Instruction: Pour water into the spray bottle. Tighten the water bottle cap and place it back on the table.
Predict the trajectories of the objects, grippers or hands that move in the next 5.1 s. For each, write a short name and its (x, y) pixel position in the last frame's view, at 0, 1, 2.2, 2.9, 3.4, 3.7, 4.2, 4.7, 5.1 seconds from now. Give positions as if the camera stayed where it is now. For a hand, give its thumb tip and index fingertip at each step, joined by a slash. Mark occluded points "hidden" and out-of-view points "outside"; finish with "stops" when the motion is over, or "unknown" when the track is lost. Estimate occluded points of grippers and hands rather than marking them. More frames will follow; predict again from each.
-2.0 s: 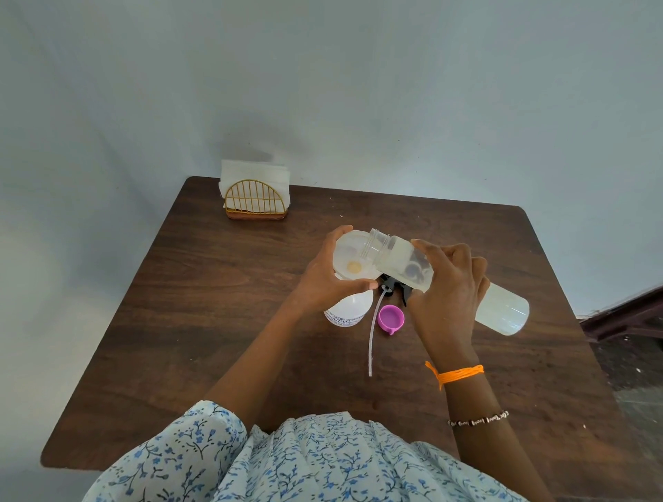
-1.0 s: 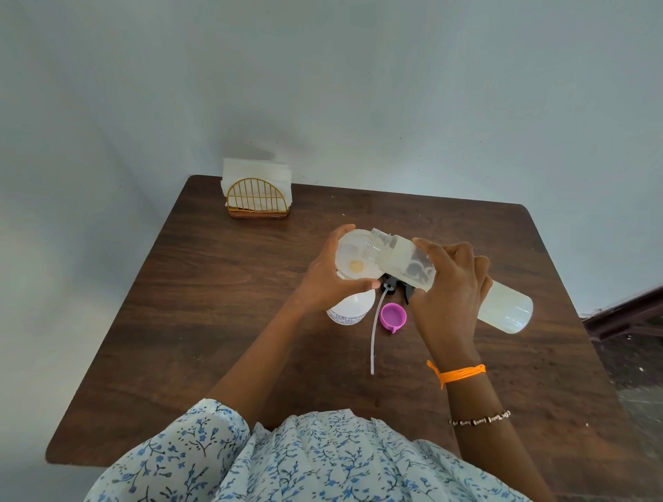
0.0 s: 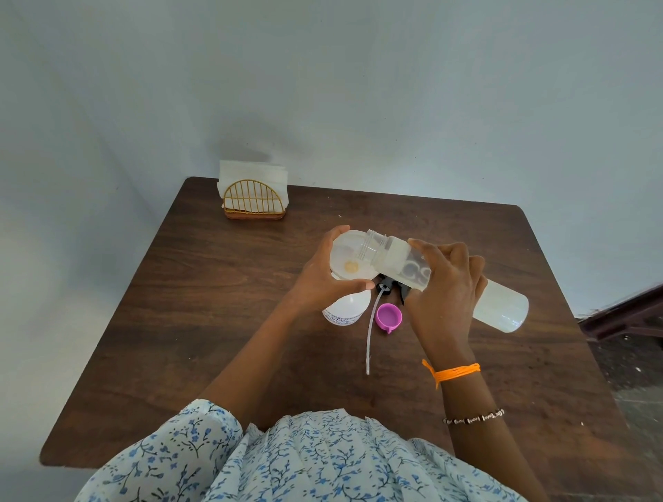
clear water bottle: (425, 271) (425, 270) (425, 269) (415, 262) (439, 185) (433, 127) (381, 130) (366, 142) (370, 146)
purple bottle cap: (388, 317) (388, 317) (388, 317) (388, 317) (388, 317) (388, 317) (388, 317) (386, 312) (399, 291)
left hand: (373, 281)/(348, 225) (373, 280)/(348, 225) (372, 280)/(348, 226) (373, 279)/(349, 224) (382, 274)/(345, 208) (399, 217)/(373, 155) (386, 189)/(365, 148) (379, 200)/(351, 163) (381, 205)/(352, 167)
right hand: (420, 291)/(415, 244) (423, 290)/(416, 241) (420, 288)/(415, 241) (391, 280)/(413, 232) (418, 193)/(446, 150) (412, 129)/(464, 74) (432, 141)/(437, 127) (382, 320)/(391, 301) (392, 297)/(396, 279)

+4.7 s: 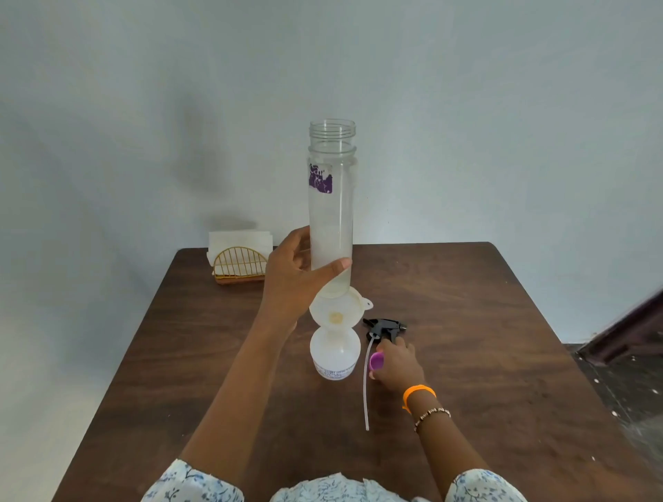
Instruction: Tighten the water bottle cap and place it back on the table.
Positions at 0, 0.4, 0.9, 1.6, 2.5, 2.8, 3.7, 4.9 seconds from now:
clear water bottle: (331, 210) (336, 213) (328, 208) (332, 209) (333, 193) (338, 196) (338, 194) (343, 198)
purple bottle cap: (378, 360) (387, 337) (384, 161) (340, 106) (343, 90) (348, 91) (337, 94) (350, 99)
left hand: (348, 259)/(322, 228) (351, 262)/(323, 231) (346, 252)/(315, 220) (343, 254)/(326, 214) (339, 229)/(325, 190) (346, 232)/(330, 191) (346, 231)/(328, 192) (351, 238)/(329, 197)
right hand: (375, 369)/(382, 349) (381, 344)/(384, 325) (384, 166)/(400, 169) (358, 109)/(337, 94) (347, 100)/(341, 81) (360, 69)/(351, 84) (380, 73)/(375, 75) (353, 109)/(354, 83)

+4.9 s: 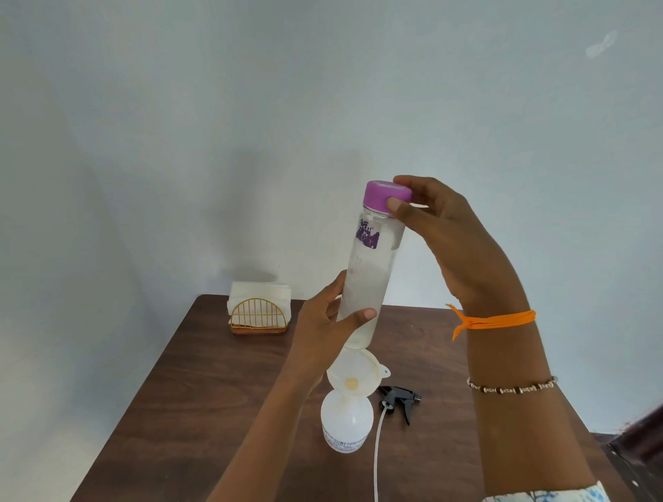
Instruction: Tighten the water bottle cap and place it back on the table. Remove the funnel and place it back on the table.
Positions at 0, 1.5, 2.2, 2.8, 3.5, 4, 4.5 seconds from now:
clear water bottle: (369, 269) (372, 287) (375, 276) (336, 284) (315, 298) (314, 297) (317, 301)
purple bottle cap: (387, 197) (376, 207) (394, 206) (341, 244) (321, 271) stops
left hand: (375, 308)/(356, 267) (383, 321)/(376, 289) (379, 308)/(373, 265) (317, 309)/(321, 299) (311, 322)/(310, 317) (314, 320)/(313, 314) (319, 357)/(336, 337)
right hand: (387, 200)/(388, 178) (358, 209)/(365, 196) (374, 212)/(377, 170) (331, 250)/(340, 232) (306, 278)/(323, 261) (306, 279)/(326, 255) (351, 321)/(350, 311)

